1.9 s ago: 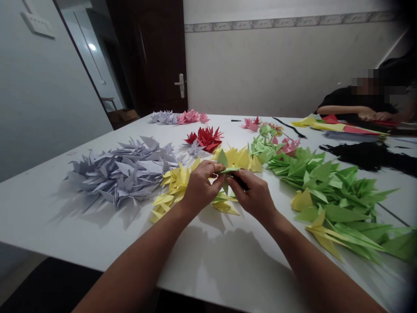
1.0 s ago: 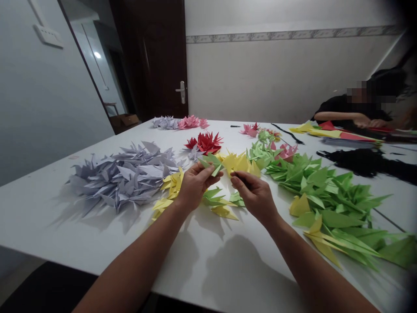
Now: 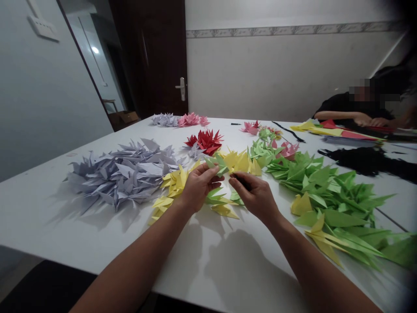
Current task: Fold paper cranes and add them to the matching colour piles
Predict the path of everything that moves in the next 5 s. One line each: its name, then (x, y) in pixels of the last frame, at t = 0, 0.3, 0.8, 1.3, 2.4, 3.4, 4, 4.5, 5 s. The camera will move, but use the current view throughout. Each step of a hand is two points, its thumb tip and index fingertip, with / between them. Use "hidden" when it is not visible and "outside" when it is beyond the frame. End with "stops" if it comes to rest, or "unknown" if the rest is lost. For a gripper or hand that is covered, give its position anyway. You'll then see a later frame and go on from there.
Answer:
small black thread snips: (242, 182) (244, 183) (230, 193) (260, 177) (274, 172) hidden (242, 197) stops
green paper crane: (218, 164) (204, 154) (211, 158) (216, 162) (230, 190) stops
green paper crane: (216, 198) (216, 198) (216, 198) (239, 173) hidden hidden hidden hidden hidden
yellow paper crane: (255, 166) (255, 166) (255, 166) (255, 166) (255, 166) (252, 166) (223, 165) (225, 166) (222, 161)
left hand: (220, 167)/(217, 167) (207, 157)/(197, 151) (213, 161)/(202, 151) (217, 164)/(206, 153) (225, 211)/(235, 181) (243, 202)/(251, 197) (227, 175)/(217, 155) (222, 174)/(219, 170) (222, 175)/(221, 166)
right hand: (231, 180)/(228, 178) (231, 182)/(229, 176) (222, 191)/(219, 191) (248, 173)/(248, 176) (264, 169)/(262, 170) (247, 171)/(254, 174) (230, 164)/(230, 163) (233, 159)/(237, 170) (239, 157)/(235, 169)

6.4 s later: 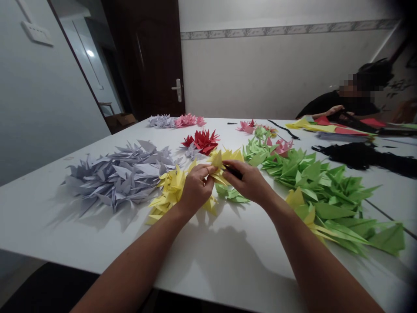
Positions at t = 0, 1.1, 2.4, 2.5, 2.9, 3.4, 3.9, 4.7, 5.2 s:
small black thread snips: (234, 172) (239, 168) (236, 170) (240, 169) (259, 167) (257, 175) (254, 184) hidden hidden
yellow paper crane: (218, 167) (222, 169) (212, 159) (207, 156) (204, 160) (195, 171) hidden hidden hidden
yellow paper crane: hidden hidden hidden hidden (236, 161) (236, 161) (243, 162) (207, 159) (212, 161)
left hand: (209, 176)/(218, 171) (215, 181)/(224, 178) (211, 165)/(209, 162) (209, 164)/(206, 160) (199, 166)/(202, 163) (186, 169)/(196, 159) (219, 183)/(229, 172) (214, 165)/(211, 163) (218, 168)/(215, 166)
right hand: (224, 172)/(221, 165) (228, 169)/(228, 164) (226, 167)/(226, 171) (229, 166)/(229, 172) (252, 166)/(250, 168) (244, 165)/(245, 163) (245, 162)/(248, 166) (219, 176)/(215, 179) (218, 178)/(216, 185)

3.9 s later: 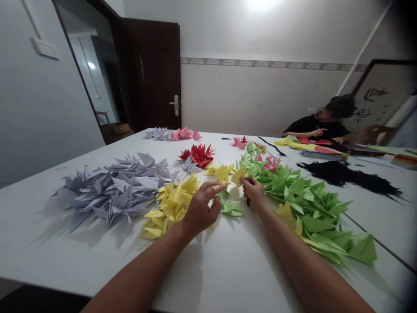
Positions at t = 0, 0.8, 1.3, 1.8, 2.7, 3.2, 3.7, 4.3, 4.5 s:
small black thread snips: (248, 198) hidden hidden hidden (233, 195) (250, 186) (236, 185) (264, 192) (262, 193)
yellow paper crane: (238, 177) (207, 174) (211, 176) (211, 175) (221, 187) (198, 177) hidden hidden hidden
yellow paper crane: hidden hidden hidden hidden hidden (225, 176) (225, 176) (246, 175) (244, 175)
left hand: (218, 197)/(227, 187) (214, 180)/(210, 177) (217, 183)/(214, 180) (216, 183)/(213, 181) (211, 193)/(219, 194) (193, 181)/(194, 168) (199, 186)/(208, 180) (217, 202)/(222, 199) (224, 208)/(233, 200)
right hand: (240, 177)/(243, 181) (218, 190)/(214, 193) (217, 192)/(214, 199) (218, 193)/(212, 196) (224, 192)/(220, 193) (241, 181)/(240, 184) (228, 183)/(229, 182) (258, 174)/(258, 178) (255, 173)/(256, 176)

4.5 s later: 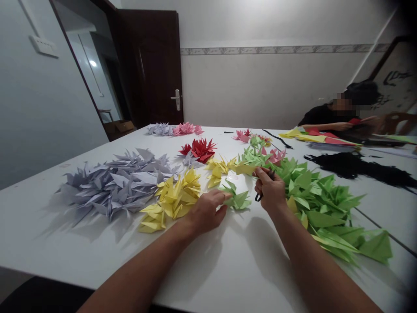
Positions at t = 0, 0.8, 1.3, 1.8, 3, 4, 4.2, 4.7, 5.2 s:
small black thread snips: (263, 187) (239, 189) (229, 187) (230, 189) (226, 185) (254, 181) (254, 182) (257, 183) (259, 192)
yellow paper crane: (244, 169) (214, 178) (215, 178) (215, 179) (210, 170) (187, 162) (182, 167) hidden hidden
yellow paper crane: hidden hidden hidden hidden hidden (214, 176) (214, 176) (214, 176) (221, 167)
left hand: (223, 203)/(232, 195) (213, 185)/(210, 174) (209, 186)/(214, 179) (211, 187)/(217, 179) (210, 174)/(209, 175) (179, 164)/(179, 159) (176, 166)/(176, 159) (231, 207)/(233, 186) (218, 173)/(223, 167)
right hand: (256, 167)/(257, 170) (237, 174)/(221, 185) (219, 189)/(217, 185) (221, 188)/(216, 187) (222, 185)/(216, 184) (245, 178)/(243, 178) (245, 179)/(243, 180) (248, 179)/(246, 182) (254, 175)/(253, 180)

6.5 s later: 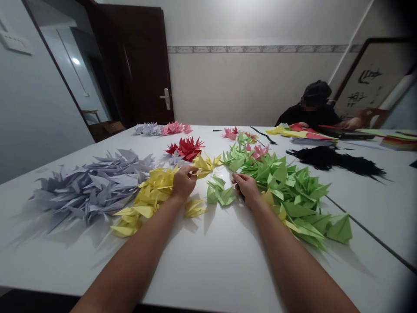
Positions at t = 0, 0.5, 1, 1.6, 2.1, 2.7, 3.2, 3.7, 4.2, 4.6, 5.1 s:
small black thread snips: (238, 187) (231, 174) (226, 177) (220, 179) (222, 178) (228, 175) (238, 174) (237, 176) stops
yellow paper crane: (201, 169) (203, 168) (208, 171) (203, 165) (211, 169) hidden hidden hidden hidden hidden hidden
left hand: (194, 175)/(198, 170) (203, 169)/(199, 168) (207, 173)/(204, 171) (197, 171)/(201, 165) (207, 175)/(210, 176) (197, 173)/(202, 172) (197, 177)/(205, 176) (201, 182)/(209, 177) (209, 185)/(211, 180) (208, 173)/(209, 170) (212, 168)/(214, 166)
right hand: (232, 173)/(232, 178) (223, 173)/(221, 169) (220, 174)/(216, 171) (212, 177)/(208, 170) (215, 176)/(211, 177) (220, 172)/(218, 172) (231, 170)/(230, 172) (229, 172)/(229, 176) (230, 176)/(229, 180) stops

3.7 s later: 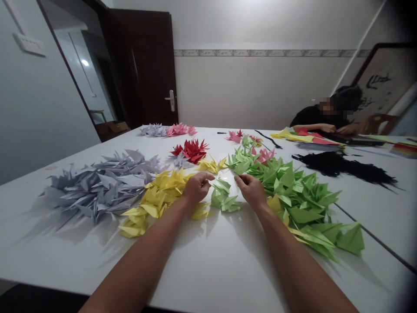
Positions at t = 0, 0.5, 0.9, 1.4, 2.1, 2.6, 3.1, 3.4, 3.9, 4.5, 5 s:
small black thread snips: (243, 179) (243, 182) (241, 182) (241, 181) (228, 179) (218, 188) (227, 180) (223, 183) (229, 187) (227, 194) (230, 191)
yellow paper crane: (205, 166) (205, 166) (205, 166) (208, 164) (208, 184) (205, 182) (202, 168) (203, 173) (194, 191) hidden hidden
green paper crane: (230, 204) (230, 204) (230, 204) (230, 204) (230, 204) (230, 204) (230, 204) (230, 204) (230, 204) (230, 204) (228, 215)
left hand: (207, 184)/(215, 180) (214, 188)/(217, 182) (214, 175)/(215, 173) (218, 170)/(220, 169) (204, 185)/(208, 178) (206, 188)/(211, 178) (201, 178)/(198, 169) (200, 179)/(198, 172) (198, 193)/(207, 190) (206, 205)/(208, 204) (193, 199)/(202, 200)
right hand: (236, 176)/(235, 179) (236, 180)/(235, 183) (234, 181)/(233, 184) (234, 179)/(233, 183) (220, 180)/(220, 176) (211, 188)/(211, 187) (217, 178)/(218, 179) (214, 182)/(217, 183) (220, 190)/(218, 187) (222, 199)/(216, 198) (228, 194)/(224, 195)

